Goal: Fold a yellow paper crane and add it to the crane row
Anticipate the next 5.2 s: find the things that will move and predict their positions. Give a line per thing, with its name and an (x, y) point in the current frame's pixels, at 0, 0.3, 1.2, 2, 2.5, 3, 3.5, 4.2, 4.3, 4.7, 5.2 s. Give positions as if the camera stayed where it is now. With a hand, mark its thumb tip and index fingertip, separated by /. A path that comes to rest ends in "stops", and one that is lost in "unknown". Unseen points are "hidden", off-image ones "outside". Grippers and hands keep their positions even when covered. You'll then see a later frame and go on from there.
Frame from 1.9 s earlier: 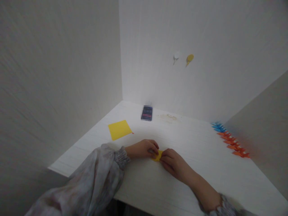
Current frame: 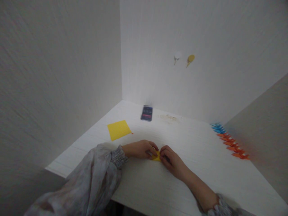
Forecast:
left hand: (152, 159)/(160, 159) (152, 158)/(159, 160) (155, 161)/(158, 162) (156, 161)/(157, 159) (156, 160)/(158, 159) (156, 160)/(158, 159) (156, 160)/(160, 157) (156, 161)/(158, 157) (156, 159)/(159, 157) (161, 158)/(158, 156) (162, 160)/(158, 156)

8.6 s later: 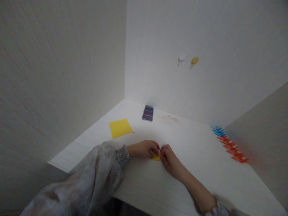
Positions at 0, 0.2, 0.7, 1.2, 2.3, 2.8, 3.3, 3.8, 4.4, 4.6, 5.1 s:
left hand: (153, 158)/(160, 158) (152, 158)/(160, 158) (151, 158)/(161, 158) (156, 160)/(159, 158) (154, 161)/(159, 156) (153, 160)/(158, 155) (153, 161)/(159, 153) (153, 162)/(159, 153) (158, 154)/(159, 143) (159, 153)/(159, 144) (160, 149)/(160, 141)
right hand: (163, 155)/(162, 158) (163, 156)/(162, 158) (162, 156)/(162, 157) (162, 156)/(161, 157) (156, 157)/(159, 155) (164, 160)/(161, 152) (165, 160)/(162, 151) (160, 157)/(158, 155) (163, 158)/(164, 158) (162, 156)/(164, 156) (163, 151)/(164, 151)

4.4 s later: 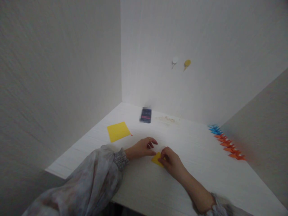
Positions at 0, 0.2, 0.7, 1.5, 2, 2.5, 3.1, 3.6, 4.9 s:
left hand: (156, 155)/(157, 145) (158, 154)/(158, 145) (158, 150)/(158, 142) (158, 148)/(156, 141) (157, 147)/(155, 141) (156, 146)/(155, 141) (156, 145)/(155, 141) (155, 143)/(156, 139) (159, 150)/(158, 141)
right hand: (161, 158)/(162, 159) (161, 157)/(162, 157) (161, 152)/(162, 152) (162, 151)/(158, 147) (162, 154)/(156, 148) (160, 156)/(153, 148) (160, 158)/(153, 148) (161, 148)/(157, 147) (159, 151)/(156, 151)

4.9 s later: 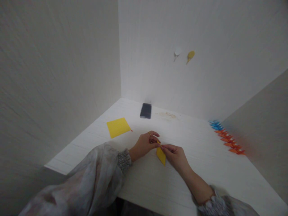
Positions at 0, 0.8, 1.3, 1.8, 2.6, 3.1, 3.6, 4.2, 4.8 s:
left hand: (161, 146)/(159, 137) (161, 145)/(161, 137) (160, 143)/(159, 135) (161, 142)/(159, 135) (161, 142)/(159, 135) (161, 142)/(158, 134) (162, 143)/(159, 134) (160, 138)/(157, 133) (160, 144)/(158, 134)

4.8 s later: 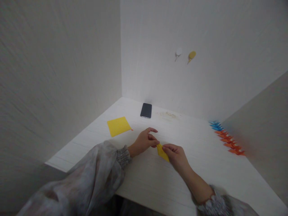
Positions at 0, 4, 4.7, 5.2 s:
folded yellow paper: (162, 152) (156, 145) (158, 143) (159, 141)
left hand: (160, 143)/(157, 133) (153, 137)/(152, 136) (155, 134)/(153, 131) (155, 136)/(153, 133)

